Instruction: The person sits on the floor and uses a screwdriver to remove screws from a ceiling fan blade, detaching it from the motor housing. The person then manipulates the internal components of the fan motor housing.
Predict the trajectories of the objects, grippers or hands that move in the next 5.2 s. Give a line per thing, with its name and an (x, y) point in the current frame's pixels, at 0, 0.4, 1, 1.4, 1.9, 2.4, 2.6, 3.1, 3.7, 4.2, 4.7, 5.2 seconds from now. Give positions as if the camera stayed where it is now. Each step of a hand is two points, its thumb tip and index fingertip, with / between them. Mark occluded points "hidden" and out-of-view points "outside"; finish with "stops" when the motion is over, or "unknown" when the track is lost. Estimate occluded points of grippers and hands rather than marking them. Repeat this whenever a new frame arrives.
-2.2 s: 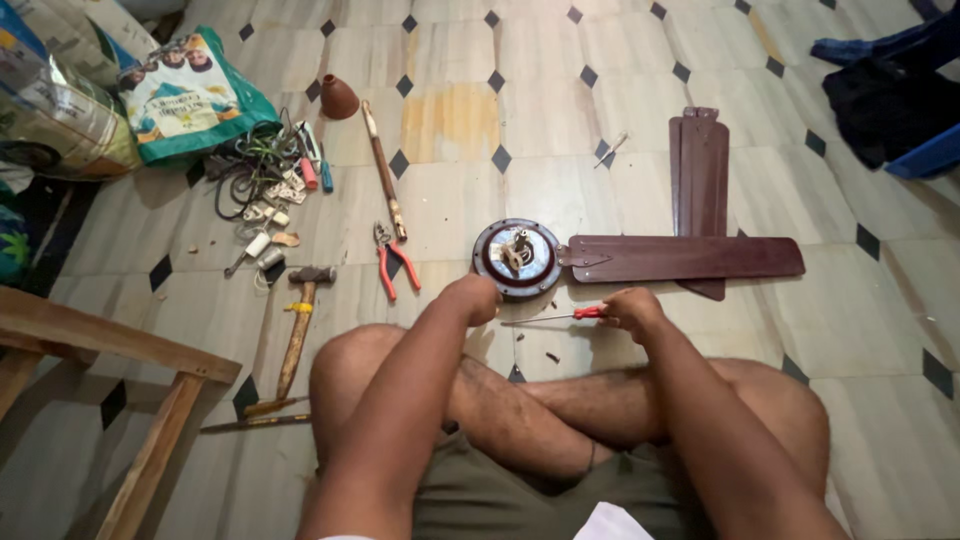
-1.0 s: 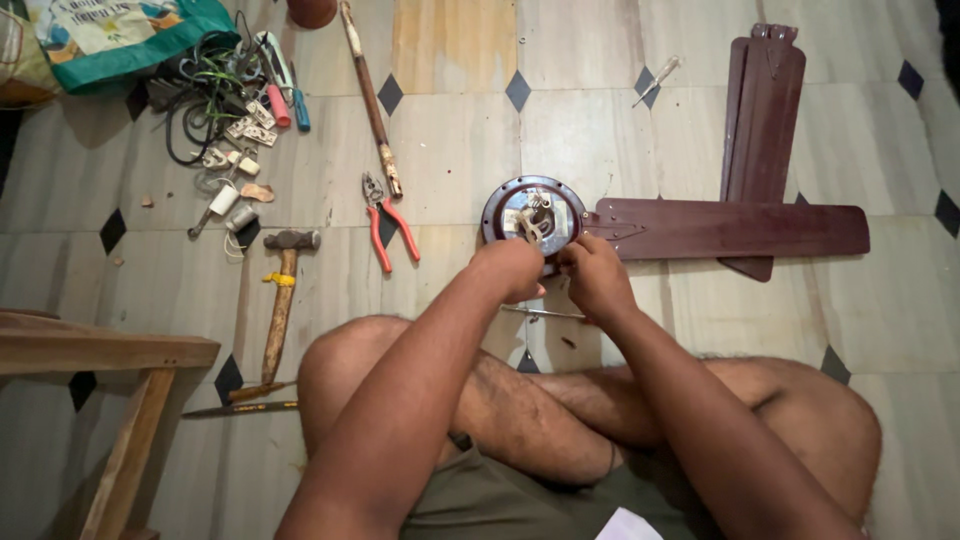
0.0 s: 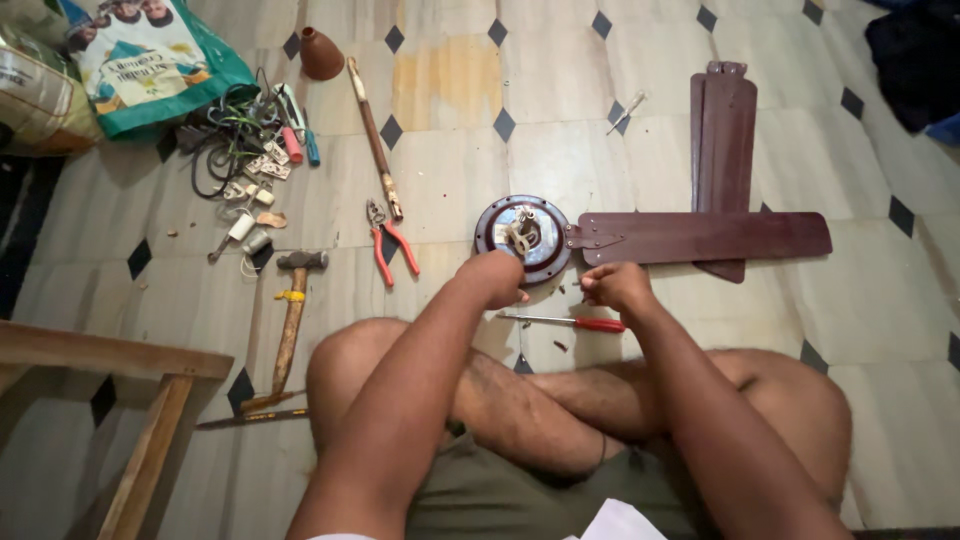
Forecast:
red-handled screwdriver: (574, 322) (583, 325) (593, 318) (730, 259) (706, 214) (674, 158) (662, 149) (645, 152) (631, 141) (622, 144) (634, 158) (636, 164)
round fan motor housing: (523, 239) (523, 239) (523, 239) (532, 243) (535, 254) stops
left hand: (523, 303)/(515, 292) (520, 306)/(515, 292) (513, 298)/(506, 292) (536, 261)/(524, 244) (546, 289)/(552, 200) (568, 278)/(531, 186) (560, 279)/(535, 202) (556, 274)/(542, 213) (544, 254)/(532, 221) (552, 269)/(534, 213) stops
right hand: (583, 279)/(582, 282) (590, 309)/(601, 296) (594, 299)/(609, 297) (708, 216)/(701, 220) (680, 208)/(702, 205) (655, 202)/(686, 180) (649, 200)/(679, 181) (644, 201)/(670, 183) (624, 202)/(634, 184) (614, 211)/(604, 190) (631, 211)/(631, 193) (631, 201)/(632, 181)

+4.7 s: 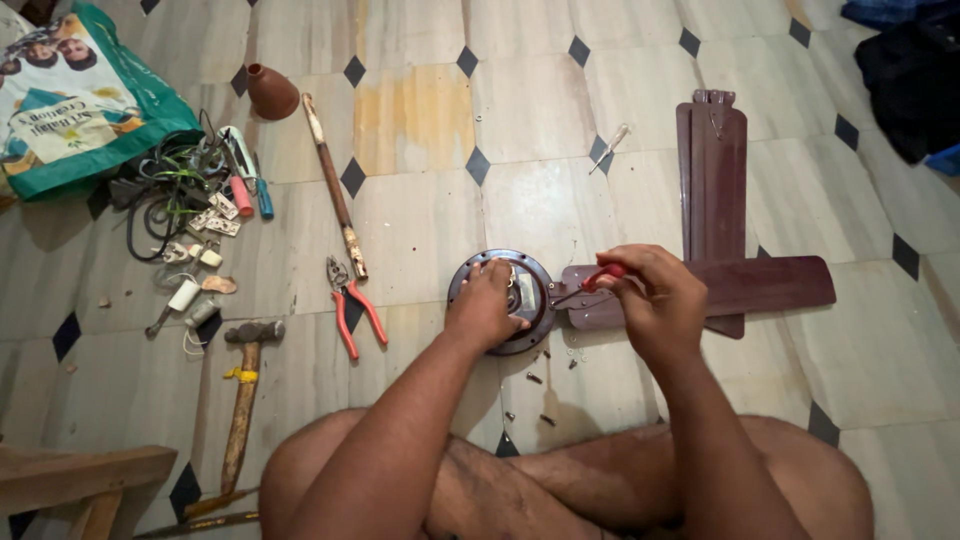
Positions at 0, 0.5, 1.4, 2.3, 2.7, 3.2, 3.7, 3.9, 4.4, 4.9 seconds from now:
red-handled screwdriver: (594, 282) (596, 279) (596, 283) (589, 285) (590, 287) (589, 297) (581, 301) (584, 297) (590, 293) (592, 295)
maroon fan blade: (711, 288) (711, 288) (711, 288) (711, 288) (707, 310) (707, 366) stops
left hand: (525, 328)/(504, 263) (524, 326)/(501, 264) (527, 327)/(499, 264) (525, 345)/(514, 285) (517, 345)/(522, 275) (511, 344)/(525, 290) (508, 345)/(516, 292) (508, 344)/(518, 290) (515, 337)/(514, 285) (536, 350)/(526, 293)
right hand: (602, 274)/(602, 257) (602, 263)/(602, 243) (605, 262)/(611, 247) (589, 279)/(599, 261) (587, 283)/(600, 259) (590, 287)/(602, 265) (594, 301)/(578, 276) (580, 297)/(579, 267) (603, 286)/(602, 259) (606, 280)/(607, 264)

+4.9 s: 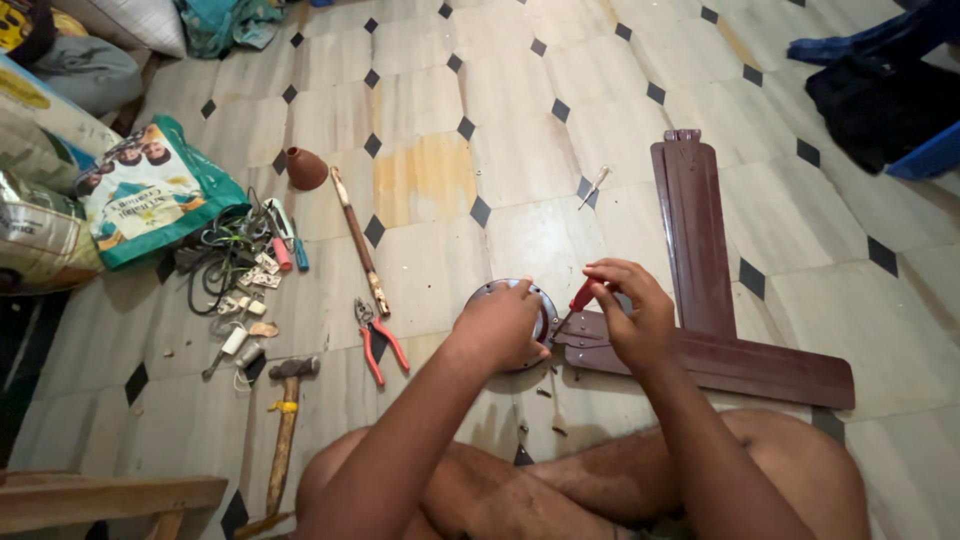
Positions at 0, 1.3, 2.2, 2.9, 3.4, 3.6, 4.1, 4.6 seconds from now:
left hand: (540, 360)/(528, 309) (532, 371)/(522, 332) stops

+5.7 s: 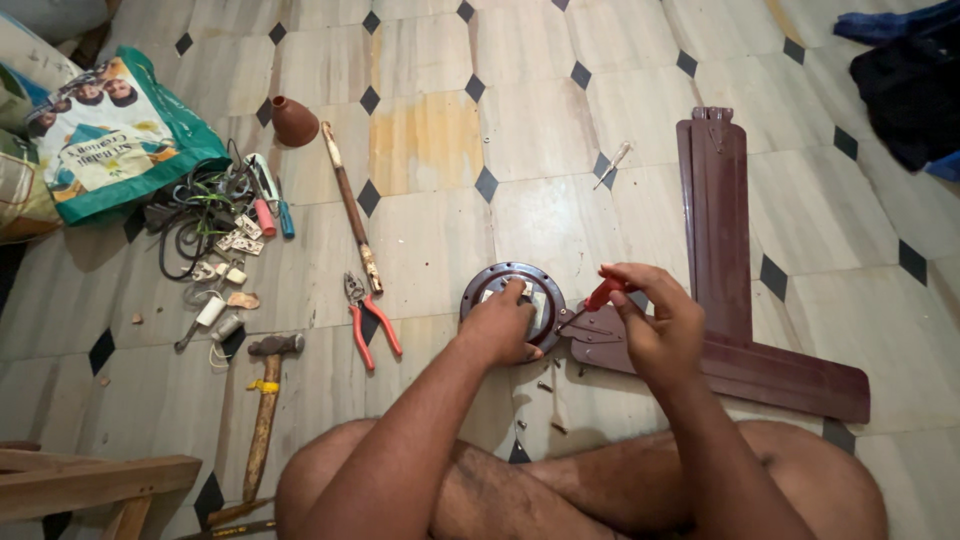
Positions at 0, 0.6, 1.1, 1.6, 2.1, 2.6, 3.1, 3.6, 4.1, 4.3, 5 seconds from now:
left hand: (536, 360)/(526, 319) (538, 358)/(526, 321) (539, 361)/(527, 319) (541, 361)/(527, 318) (542, 362)/(526, 319) (538, 362)/(528, 321) (540, 362)/(528, 322) (540, 362)/(527, 323) (539, 361)/(528, 321) (538, 362)/(528, 322) (541, 362)/(543, 283)

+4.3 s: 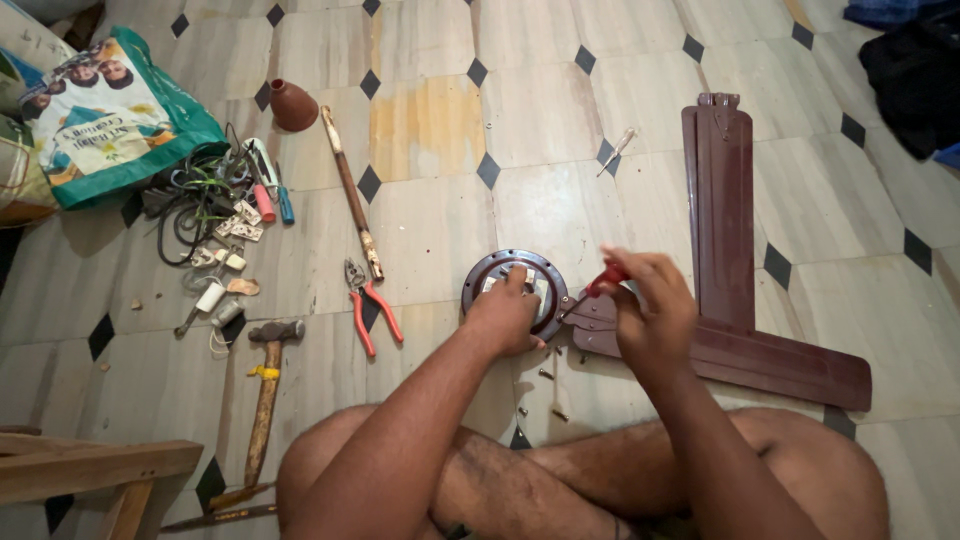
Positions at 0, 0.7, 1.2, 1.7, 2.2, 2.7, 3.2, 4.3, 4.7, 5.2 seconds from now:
red-handled screwdriver: (598, 285) (603, 294) (599, 290) (602, 291) (601, 303) (608, 304) (607, 301) stops
left hand: (538, 350)/(528, 310) (540, 350)/(543, 271) (541, 350)/(540, 267) (544, 350)/(537, 259) (546, 351)/(530, 251) (546, 355)/(522, 251) (536, 343)/(523, 274) (509, 321)/(531, 266) (510, 312)/(542, 257) (523, 369)/(524, 271)
right hand: (603, 279)/(607, 248) (609, 287)/(605, 256) (612, 291)/(611, 261) (612, 278)/(608, 254) (633, 304)/(607, 277) (598, 272)/(625, 273) (618, 274)/(640, 270) (620, 291)/(605, 274) (611, 290)/(622, 264) (618, 290)/(619, 270)

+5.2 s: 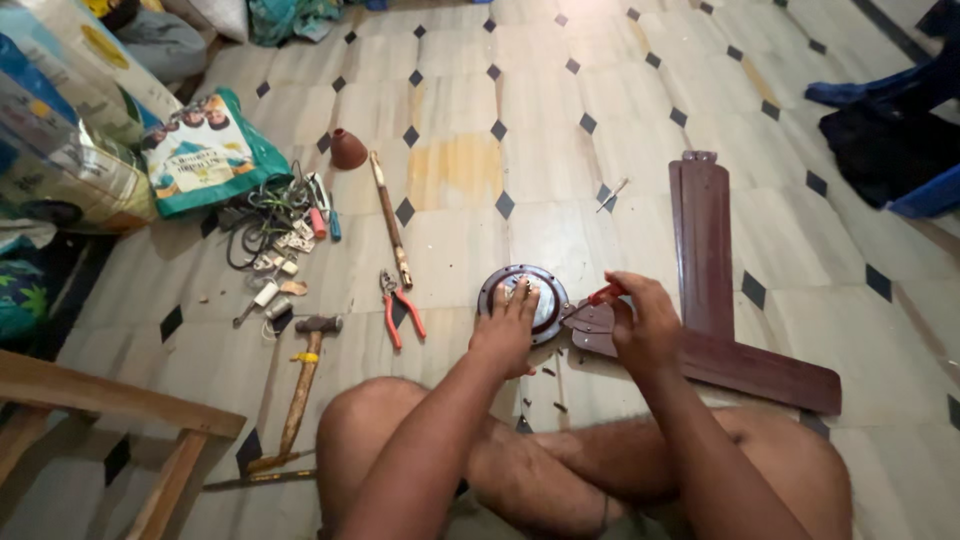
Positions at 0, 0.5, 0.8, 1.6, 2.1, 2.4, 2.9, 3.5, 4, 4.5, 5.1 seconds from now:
red-handled screwdriver: (598, 297) (593, 297) (592, 304) (601, 294) (606, 294) (604, 298) (597, 294) (587, 302) (591, 295) (584, 310) (595, 306)
left hand: (530, 375)/(534, 286) (536, 372)/(534, 286) (534, 360)/(535, 283) (546, 371)/(548, 297) stops
right hand: (611, 293)/(612, 274) (601, 292)/(601, 276) (608, 303)/(605, 276) (603, 289)/(612, 270) (602, 290)/(618, 273) (617, 294)/(610, 270) (602, 295)/(605, 270) (586, 296)/(588, 277) (590, 292)/(588, 270) (589, 297)/(614, 295) (606, 290)/(627, 298)

